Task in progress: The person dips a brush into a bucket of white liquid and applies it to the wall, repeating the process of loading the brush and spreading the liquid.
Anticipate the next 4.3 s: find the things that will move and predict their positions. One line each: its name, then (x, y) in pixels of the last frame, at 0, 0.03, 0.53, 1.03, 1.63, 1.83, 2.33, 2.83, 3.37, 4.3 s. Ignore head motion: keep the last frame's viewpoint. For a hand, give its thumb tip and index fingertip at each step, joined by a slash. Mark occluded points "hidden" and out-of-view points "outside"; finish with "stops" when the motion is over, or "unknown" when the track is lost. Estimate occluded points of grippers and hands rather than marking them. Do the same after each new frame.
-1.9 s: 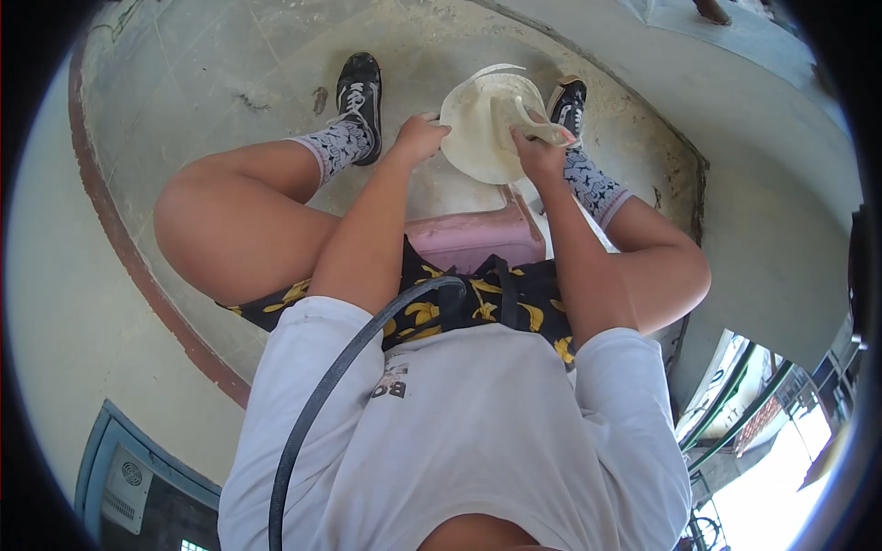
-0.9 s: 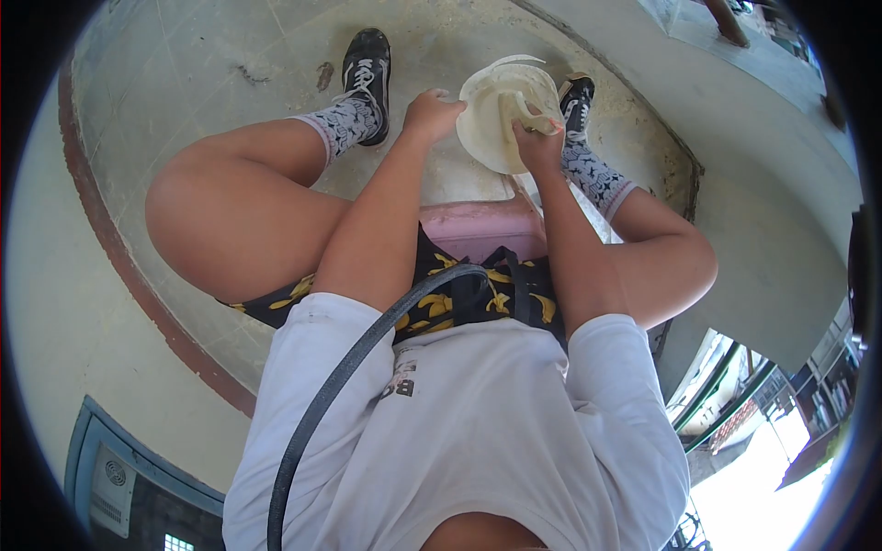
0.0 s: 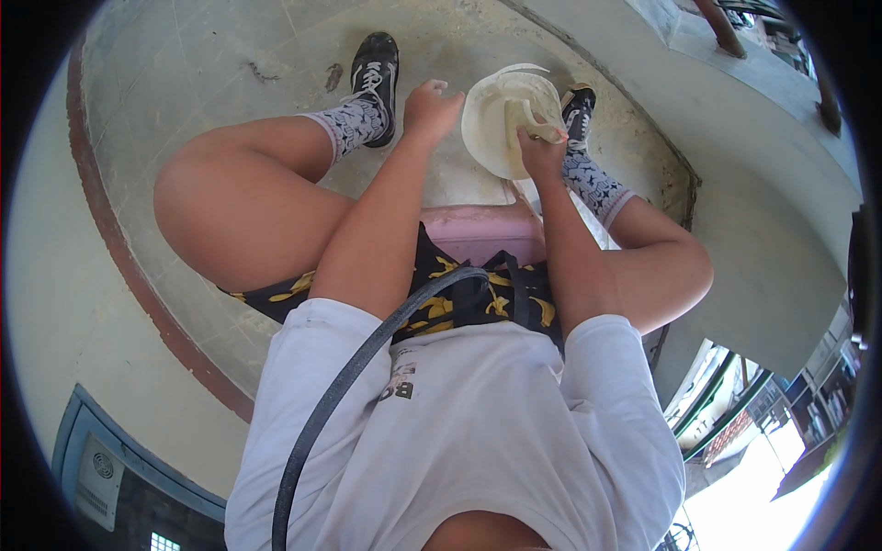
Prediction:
wide paint brush: (532, 125) (532, 125) (598, 137) (558, 136) (547, 137) (556, 133) (558, 139) (544, 136) (574, 136) outside
left hand: (461, 94)/(440, 86) (461, 94)/(440, 85) (434, 14)/(419, 10) unknown
right hand: (518, 129)/(528, 111) (518, 130)/(528, 112) (583, 136)/(598, 117) (546, 138)/(557, 126) (538, 139)/(546, 131) (539, 140)/(547, 131) (546, 142)/(554, 139) (537, 140)/(545, 134) (572, 136)/(571, 138) outside

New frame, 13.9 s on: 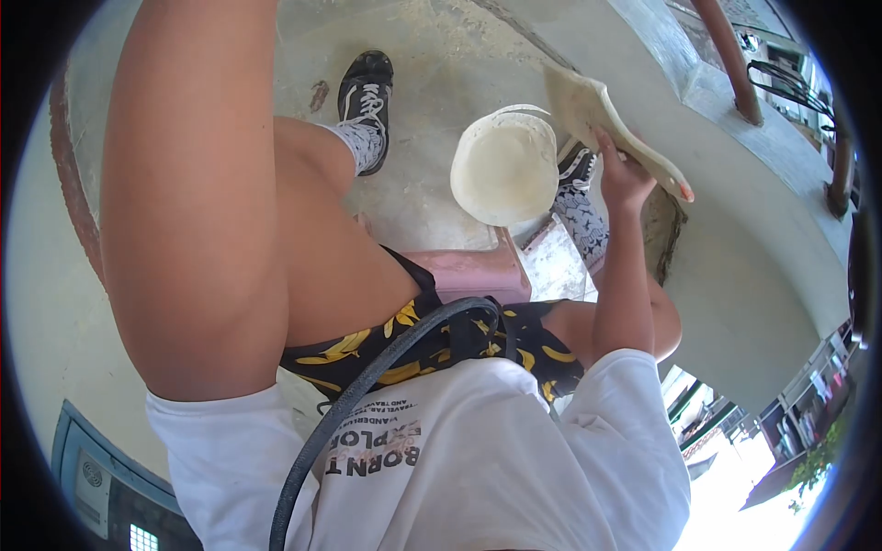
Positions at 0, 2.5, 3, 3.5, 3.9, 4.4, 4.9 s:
wide paint brush: hidden (550, 17) (529, 13) (524, 10) (528, 26) (544, 23) outside

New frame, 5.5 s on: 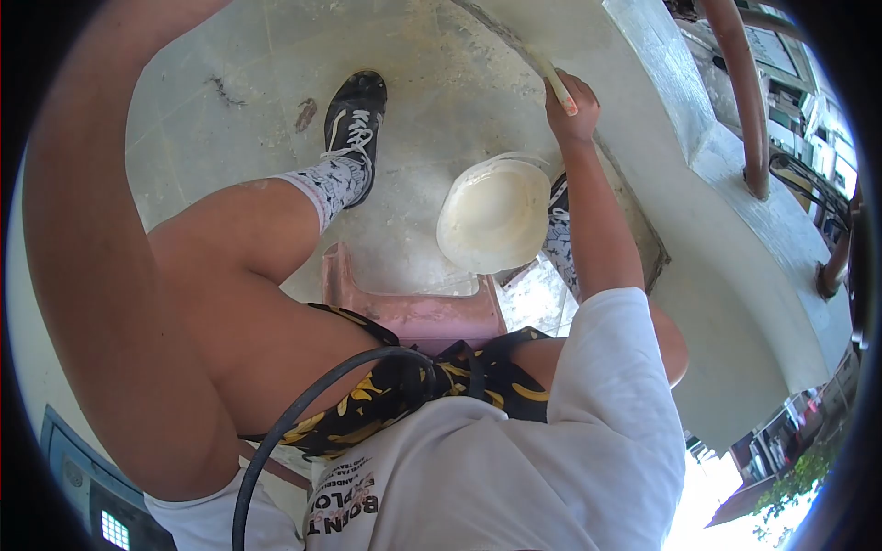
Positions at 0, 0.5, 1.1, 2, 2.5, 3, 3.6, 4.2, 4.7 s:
wide paint brush: (554, 81) (613, 109) (568, 90) (584, 100) (588, 112) (596, 107) (628, 80) (615, 88) (645, 62)
right hand: (549, 80)/(555, 69) (603, 105)/(613, 100) (566, 93)/(571, 84) (582, 103)/(589, 96) (585, 111)/(593, 105) (598, 109)/(606, 104) (616, 91)/(625, 86) (608, 84)/(619, 78) (632, 64)/(644, 59)

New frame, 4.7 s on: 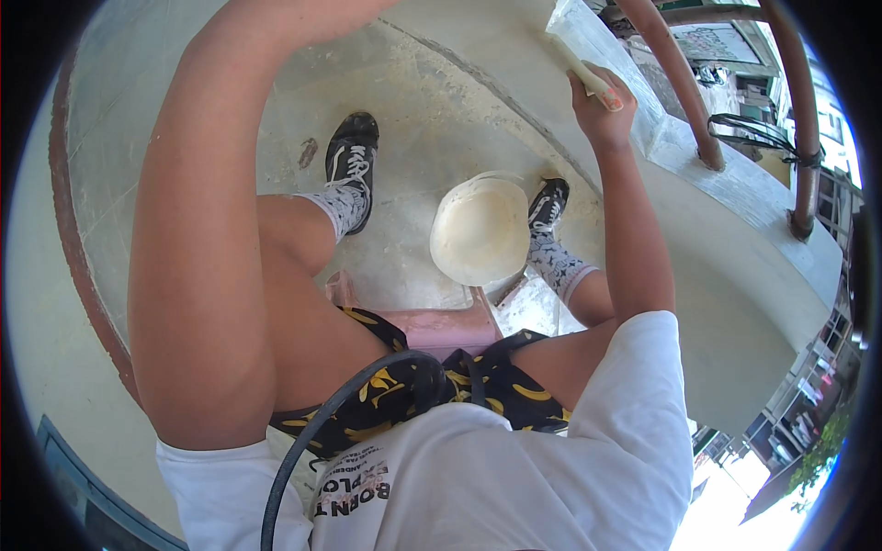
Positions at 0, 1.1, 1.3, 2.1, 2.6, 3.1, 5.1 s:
wide paint brush: (582, 70) (609, 103) (613, 124) (625, 126) (618, 139) (628, 138) hidden
left hand: outside outside outside (510, 6)/outside (513, 9)/outside (517, 11)/outside unknown
right hand: (572, 75)/(580, 68) (601, 103)/(609, 100) (601, 120)/(608, 115) (618, 126)/(625, 121) (612, 138)/(618, 136) (618, 135)/(626, 131) unknown

